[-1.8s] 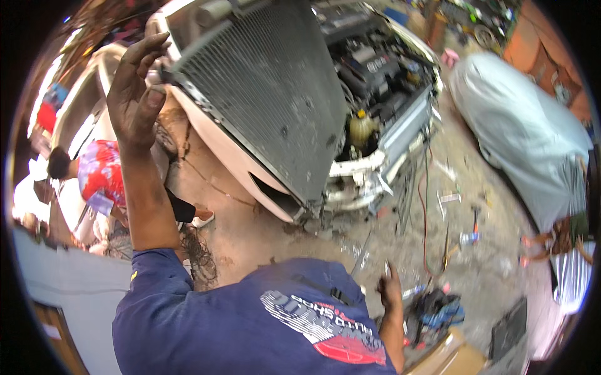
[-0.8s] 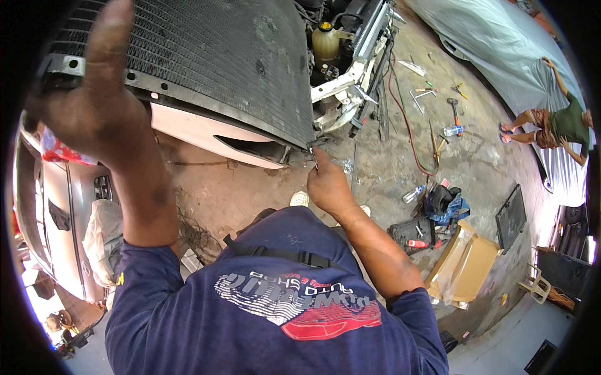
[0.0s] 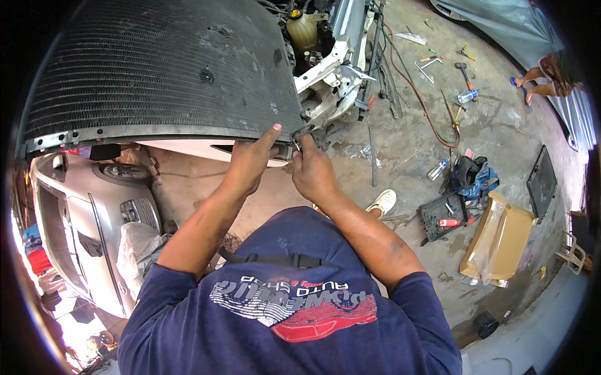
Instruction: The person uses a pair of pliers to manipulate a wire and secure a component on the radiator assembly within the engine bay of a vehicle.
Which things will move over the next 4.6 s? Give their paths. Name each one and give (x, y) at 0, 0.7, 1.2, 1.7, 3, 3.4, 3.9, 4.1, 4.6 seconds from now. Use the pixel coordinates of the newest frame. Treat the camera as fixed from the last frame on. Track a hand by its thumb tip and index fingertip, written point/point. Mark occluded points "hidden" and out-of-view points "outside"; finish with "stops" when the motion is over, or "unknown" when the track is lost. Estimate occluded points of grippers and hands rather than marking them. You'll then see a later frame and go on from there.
left hand: (276, 128)/(268, 122) (275, 133)/(274, 131) (281, 138)/(277, 132) (278, 139)/(277, 132) (281, 139)/(280, 131) stops
right hand: (298, 155)/(300, 142) (305, 157)/(305, 138) (300, 158)/(301, 145) (296, 159)/(300, 144) (300, 163)/(295, 144) (316, 160)/(306, 137) (302, 161)/(300, 139) stops

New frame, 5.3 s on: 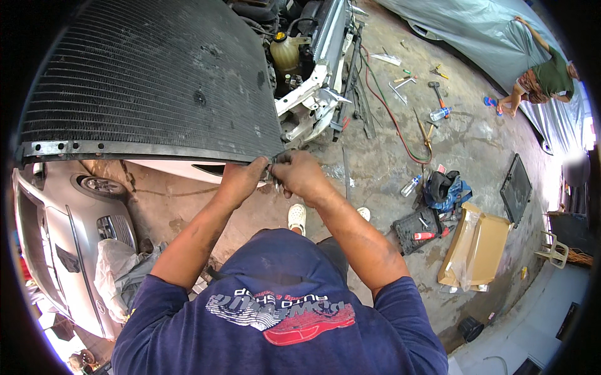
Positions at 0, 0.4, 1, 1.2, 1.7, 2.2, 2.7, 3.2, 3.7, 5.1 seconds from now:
right hand: (275, 172)/(276, 170) (288, 179)/(281, 162) (279, 172)/(281, 163) (279, 174)/(281, 162) (295, 188)/(281, 161) (287, 192)/(283, 162) (295, 185)/(281, 160) (285, 187)/(283, 163) (295, 175)/(296, 169) (292, 190)/(299, 189)

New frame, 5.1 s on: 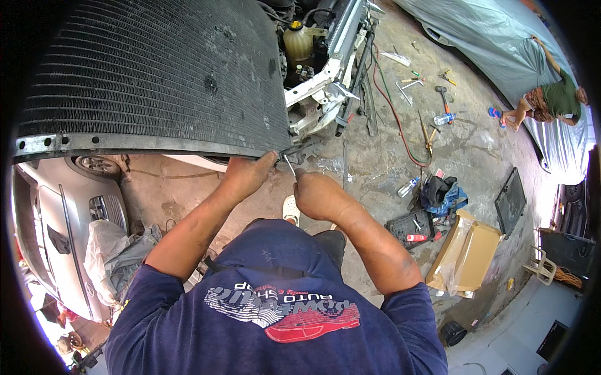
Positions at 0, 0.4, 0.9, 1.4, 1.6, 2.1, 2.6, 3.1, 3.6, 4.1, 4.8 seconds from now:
small metal pliers: (290, 167) (290, 168) (296, 163) (289, 164) (286, 164) (295, 157) (301, 156) (302, 169) (286, 162) (295, 156) (300, 166)
right hand: (296, 187)/(303, 186) (300, 186)/(303, 180) (309, 173)/(309, 165) (293, 186)/(296, 173) (292, 188)/(296, 181) (300, 160)/(307, 157) (313, 155)/(317, 149) (306, 190)/(306, 168) (290, 184)/(294, 173) (303, 157)/(308, 155) (305, 189)/(302, 167)

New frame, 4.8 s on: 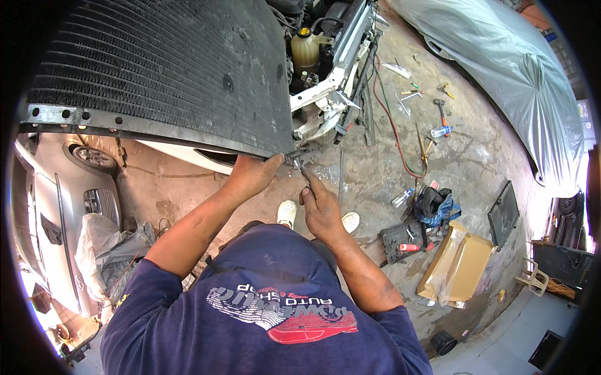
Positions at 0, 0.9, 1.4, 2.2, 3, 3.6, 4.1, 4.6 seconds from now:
right hand: (305, 191)/(304, 170) (303, 179)/(307, 174) (308, 185)/(308, 172) (302, 198)/(298, 163) (289, 177)/(292, 159) (299, 182)/(297, 163) (299, 173)/(292, 165) (298, 175)/(291, 163)

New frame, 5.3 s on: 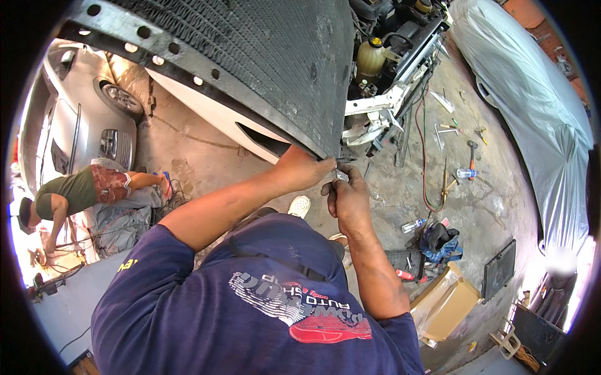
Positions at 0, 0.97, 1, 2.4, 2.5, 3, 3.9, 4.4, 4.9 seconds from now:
small metal pliers: (335, 178) (339, 182) (337, 182) (344, 184) (341, 196) (342, 194) (340, 179) (339, 192) (343, 188)
left hand: (330, 163)/(328, 149) (333, 172)/(329, 156) (331, 175)/(327, 159) (346, 167)/(324, 154) (345, 168)/(325, 156) (347, 162)/(326, 163) (346, 165)/(321, 165) (340, 161)/(322, 160) (341, 159)/(325, 157)
right hand: (336, 181)/(334, 168) (334, 196)/(342, 167) (332, 197)/(341, 168) (342, 185)/(339, 190) (336, 190)/(333, 196) (339, 182)/(336, 191) (340, 180)/(339, 183) (341, 181)/(339, 192) (342, 180)/(337, 189)

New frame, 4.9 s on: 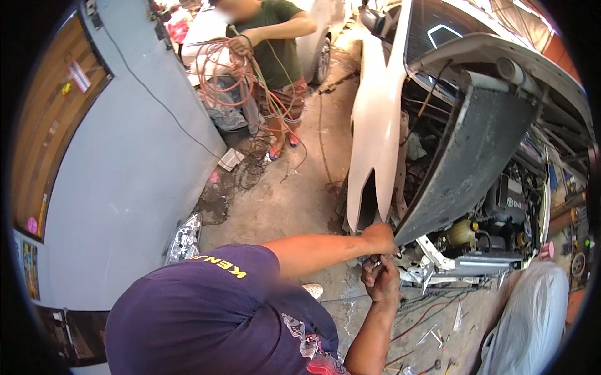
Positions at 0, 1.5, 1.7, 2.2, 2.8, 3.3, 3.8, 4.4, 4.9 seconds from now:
small metal pliers: (377, 262) (387, 255) (383, 262) (373, 270) (392, 262) (396, 261) (390, 270) (392, 270) (341, 243)
left hand: (391, 251)/(384, 241) (386, 255)/(378, 244) (386, 257)/(376, 245) (393, 256)/(378, 242) (393, 254)/(383, 247) (395, 256)/(385, 255) (395, 253)/(395, 259) (392, 255)/(388, 260) (347, 235)/(344, 237)
right hand: (382, 258)/(374, 258) (382, 259)/(383, 260) (378, 263)/(380, 265) (380, 261)/(374, 270) (390, 263)/(390, 265) (405, 270)/(402, 271) (391, 278)/(393, 278) (392, 279)/(396, 272) (398, 246)/(392, 249)

